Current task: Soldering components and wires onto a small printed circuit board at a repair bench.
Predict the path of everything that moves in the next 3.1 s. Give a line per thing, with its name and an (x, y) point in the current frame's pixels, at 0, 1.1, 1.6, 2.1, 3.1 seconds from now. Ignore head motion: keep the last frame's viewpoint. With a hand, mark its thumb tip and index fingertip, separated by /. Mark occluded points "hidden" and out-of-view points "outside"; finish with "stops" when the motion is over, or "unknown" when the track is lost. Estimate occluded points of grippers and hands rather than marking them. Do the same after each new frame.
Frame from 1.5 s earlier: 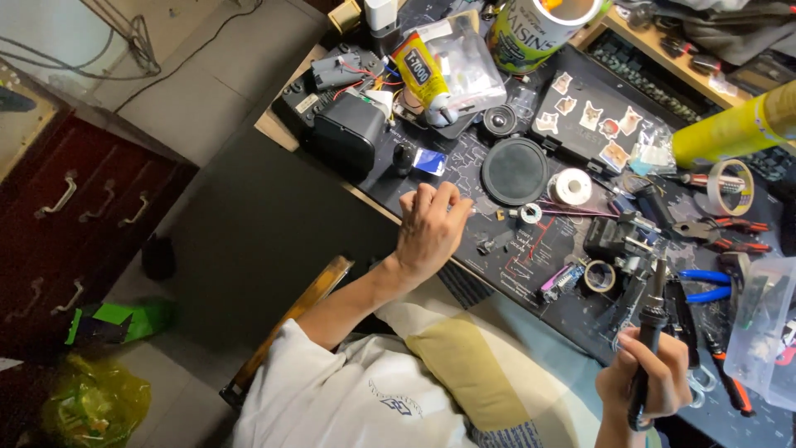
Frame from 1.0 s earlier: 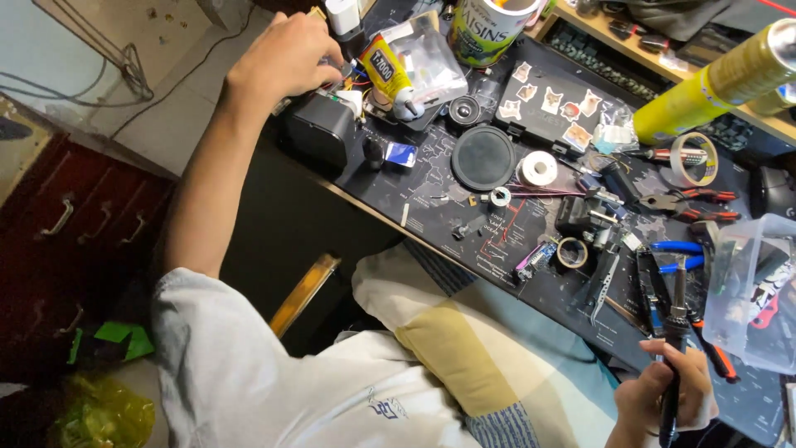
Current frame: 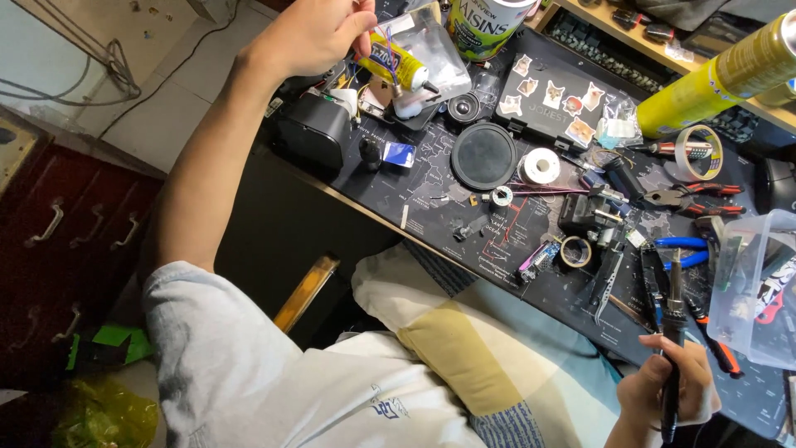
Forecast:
black soldering iron: (673, 333) (601, 212) (611, 234) (616, 248) (628, 237)
metal push button with red and blue wires: (383, 50) (547, 213) (556, 226) (563, 243) (559, 231)
yellow T-7000 glue tube: (393, 62) (393, 62) (393, 62) (393, 62) (404, 75)
left hand: (372, 15)/(363, 35) (532, 172)/(517, 173) (543, 221)/(567, 225) (561, 233)/(555, 226) (428, 102)/(434, 53)
right hand: (665, 359)/(666, 348) (537, 242)/(570, 256) (556, 259)/(582, 279) (561, 271)/(583, 289) (567, 258)/(591, 278)

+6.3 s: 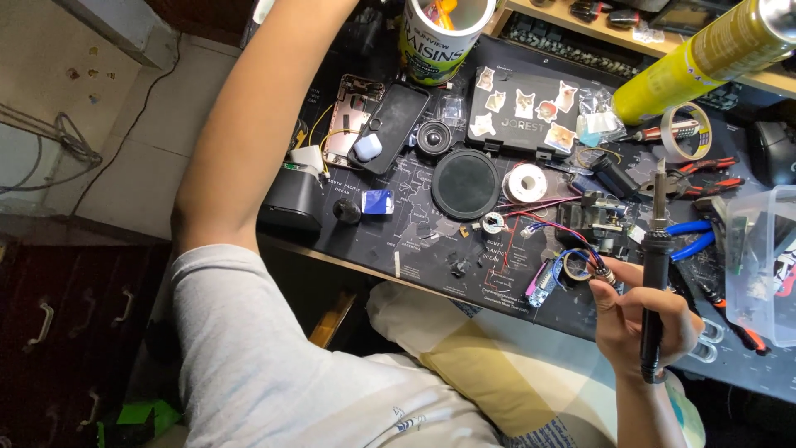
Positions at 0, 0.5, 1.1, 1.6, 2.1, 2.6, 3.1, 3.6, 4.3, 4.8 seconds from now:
black soldering iron: (655, 258) (650, 260) (655, 251) (651, 256) (672, 259) (714, 255) (718, 258) (727, 268) (779, 283) outside
metal push button with red and blue wires: (587, 254) (584, 255) (588, 239) (587, 245) (604, 245) (638, 240) (643, 239) (648, 248) (700, 254) (746, 262)
right hand: (595, 286)/(626, 299) (590, 286)/(620, 299) (598, 273)/(627, 286) (592, 275)/(621, 288) (612, 280)/(643, 295) (651, 275)/(680, 293) (656, 274)/(687, 295) (666, 286)/(691, 305) (723, 291)/(744, 312) (784, 303)/(795, 324)

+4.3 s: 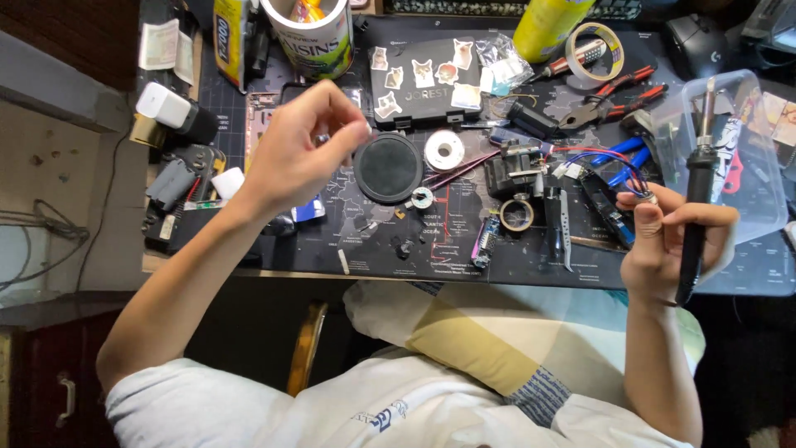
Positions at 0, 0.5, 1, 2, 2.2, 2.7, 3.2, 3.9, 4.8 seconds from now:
black soldering iron: (699, 182) (760, 179) (769, 176) (636, 213) (620, 218) (596, 227) (597, 230) (517, 284) (529, 286)
metal push button with red and blue wires: (628, 173) (672, 169) (672, 171) (441, 184) (349, 148) (385, 168) stops
left hand: (364, 129)/(358, 133) (334, 121)/(331, 125) (468, 148)/(455, 139) (436, 180)/(446, 194) (375, 161)/(365, 167) (403, 216)/(403, 218) (455, 225)/(450, 231) (489, 303)/(484, 301) (502, 320)/(495, 316)
right hand: (648, 204)/(676, 220) (706, 200)/(728, 219) (704, 203)/(733, 217) (576, 272)/(607, 267) (600, 278)/(601, 262) (601, 275)/(583, 264) (595, 278)/(576, 266) (500, 295)/(499, 305) (499, 311)/(505, 306)

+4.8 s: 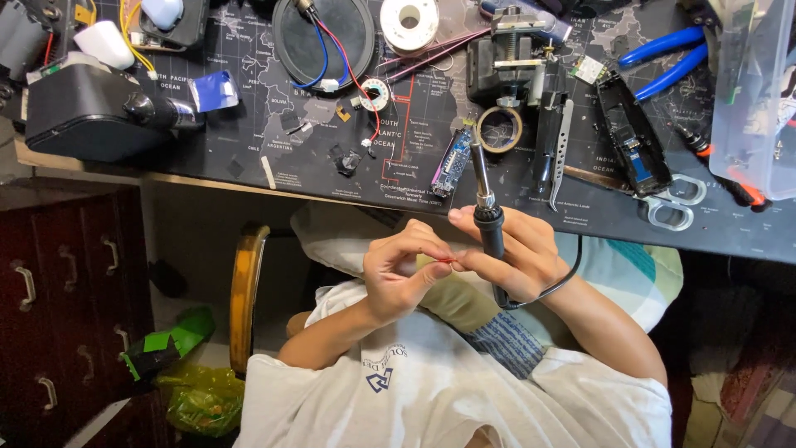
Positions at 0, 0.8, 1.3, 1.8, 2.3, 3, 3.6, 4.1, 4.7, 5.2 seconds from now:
black soldering iron: (490, 229) (469, 233) (466, 234) (552, 198) (535, 196) (525, 208) (516, 229) (508, 223) stops
short thin red wire: (448, 260) (432, 264) (433, 251) (425, 199) (430, 192) (430, 186) hidden hidden hidden hidden
left hand: (453, 266)/(445, 260) (429, 266)/(427, 266) (440, 254)/(432, 252) (428, 196)/(422, 209) (426, 191)/(422, 199) (426, 182)/(425, 194) stops
right hand: (446, 257)/(455, 251) (439, 267)/(440, 262) (439, 245)/(440, 259) (560, 273)/(529, 237) (557, 241)/(560, 212) (547, 238)/(556, 218) (560, 247)/(555, 242) (547, 247)/(546, 234) (542, 247)/(543, 236) (538, 251)/(537, 236)

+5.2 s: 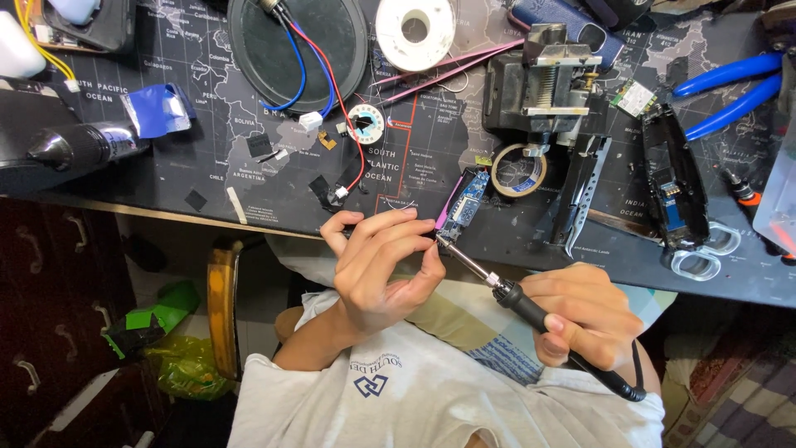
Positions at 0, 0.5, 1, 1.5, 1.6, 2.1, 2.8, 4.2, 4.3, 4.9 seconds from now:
black soldering iron: (515, 299) (515, 300) (514, 303) (503, 313) (499, 315) (498, 316) (492, 318) (553, 296) (553, 292) (510, 306)
right hand: (555, 339)/(556, 323) (553, 339)/(556, 324) (559, 354)/(555, 333) (531, 372)/(542, 348) (522, 378)/(536, 351) (513, 369)/(515, 339) (505, 369)/(514, 350) (583, 362)/(598, 337) (585, 357)/(599, 328) (540, 358)/(523, 324)

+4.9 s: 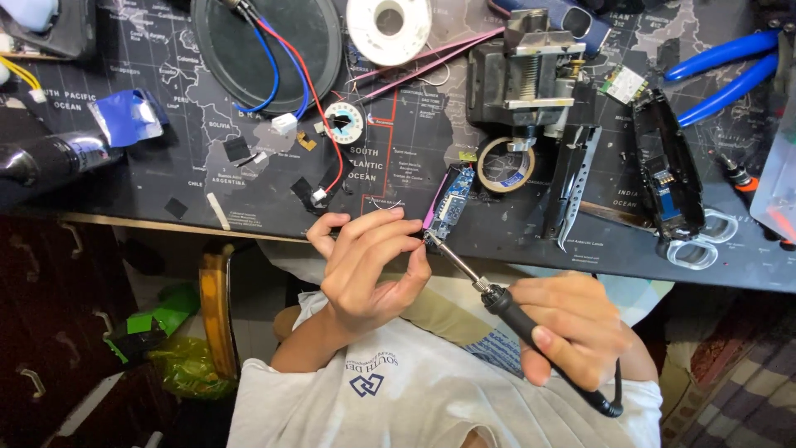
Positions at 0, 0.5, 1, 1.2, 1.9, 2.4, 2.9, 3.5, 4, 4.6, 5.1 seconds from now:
black soldering iron: (502, 304) (491, 309) (490, 310) (497, 315) (523, 307) (518, 307) stops
left hand: (417, 237)/(416, 249) (415, 237)/(414, 250) (415, 240)/(414, 254) (414, 242)/(414, 256) (435, 251)/(433, 259) stops
right hand: (534, 357)/(517, 321) (514, 372)/(515, 337) (514, 364)/(509, 331) (521, 369)/(517, 344) (560, 341)/(528, 315) (553, 368)/(555, 328) (542, 358)/(528, 314) (541, 360)/(525, 314) (541, 354)/(527, 315) (543, 354)/(523, 311) (547, 358)/(533, 314)

